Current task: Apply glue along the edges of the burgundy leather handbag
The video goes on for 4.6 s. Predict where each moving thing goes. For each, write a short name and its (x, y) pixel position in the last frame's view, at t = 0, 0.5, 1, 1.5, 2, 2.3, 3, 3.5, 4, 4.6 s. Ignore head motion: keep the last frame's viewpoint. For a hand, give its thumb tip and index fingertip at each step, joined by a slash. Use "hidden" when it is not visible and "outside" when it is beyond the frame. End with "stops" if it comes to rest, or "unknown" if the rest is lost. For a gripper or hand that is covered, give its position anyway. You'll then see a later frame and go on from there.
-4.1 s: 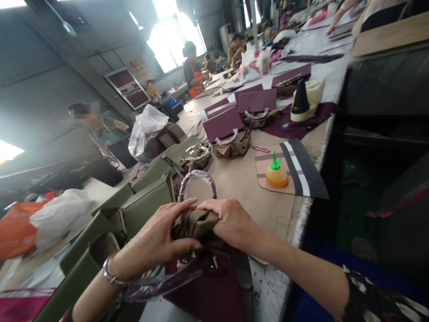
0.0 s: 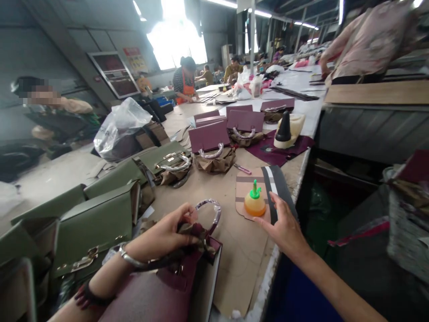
burgundy leather handbag with brown lining: (168, 288) (154, 307) (171, 312) (173, 316) (174, 316) (175, 317) (173, 319) (173, 319) (171, 316) (158, 295)
glue bottle with green nozzle: (255, 204) (258, 207) (287, 289) (273, 277) (268, 270) (268, 280) (264, 282) (262, 298) outside (263, 292)
left hand: (197, 238)/(197, 223) (198, 234)/(203, 229) (212, 236)/(216, 231) (214, 236)/(217, 231) (215, 235)/(216, 231) (215, 236)/(218, 232) (214, 235)/(216, 232) (214, 236)/(217, 232) (213, 235)/(216, 232) (191, 218)/(192, 210)
right hand: (257, 213)/(270, 192) (252, 214)/(260, 200) (286, 308)/(274, 270) (271, 280)/(259, 258) (264, 273)/(253, 253) (261, 278)/(253, 259) (258, 283)/(251, 265) (261, 295)/(248, 278) outside/(246, 307) (259, 295)/(250, 270)

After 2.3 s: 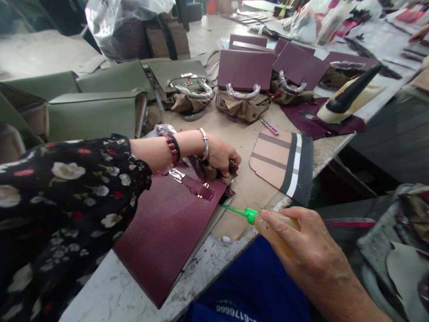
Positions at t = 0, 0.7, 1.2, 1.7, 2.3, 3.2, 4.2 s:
burgundy leather handbag with brown lining: (172, 225) (171, 226) (171, 226) (170, 224) (162, 204) (165, 195) (176, 186)
glue bottle with green nozzle: (276, 229) (270, 229) (262, 239) (252, 254) (272, 236) (264, 232) (267, 227)
left hand: (226, 177)/(229, 175) (225, 177)/(229, 174) (225, 177)/(229, 175) (225, 175)/(229, 174) (214, 146)/(215, 140) (215, 133)/(224, 127) (214, 115)/(222, 111)
right hand: (271, 225)/(265, 208) (265, 228)/(261, 213) (260, 236)/(253, 221) (251, 259)/(242, 240) (267, 237)/(265, 216) (260, 233)/(257, 216) (262, 230)/(261, 210)

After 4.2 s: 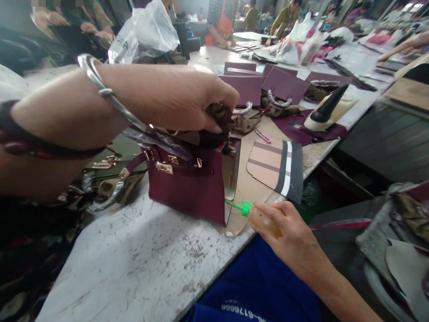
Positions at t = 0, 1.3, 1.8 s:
burgundy leather handbag with brown lining: (190, 182) (203, 199) (205, 213)
left hand: (216, 131)/(221, 128) (210, 170)/(224, 169) (209, 172)/(212, 187)

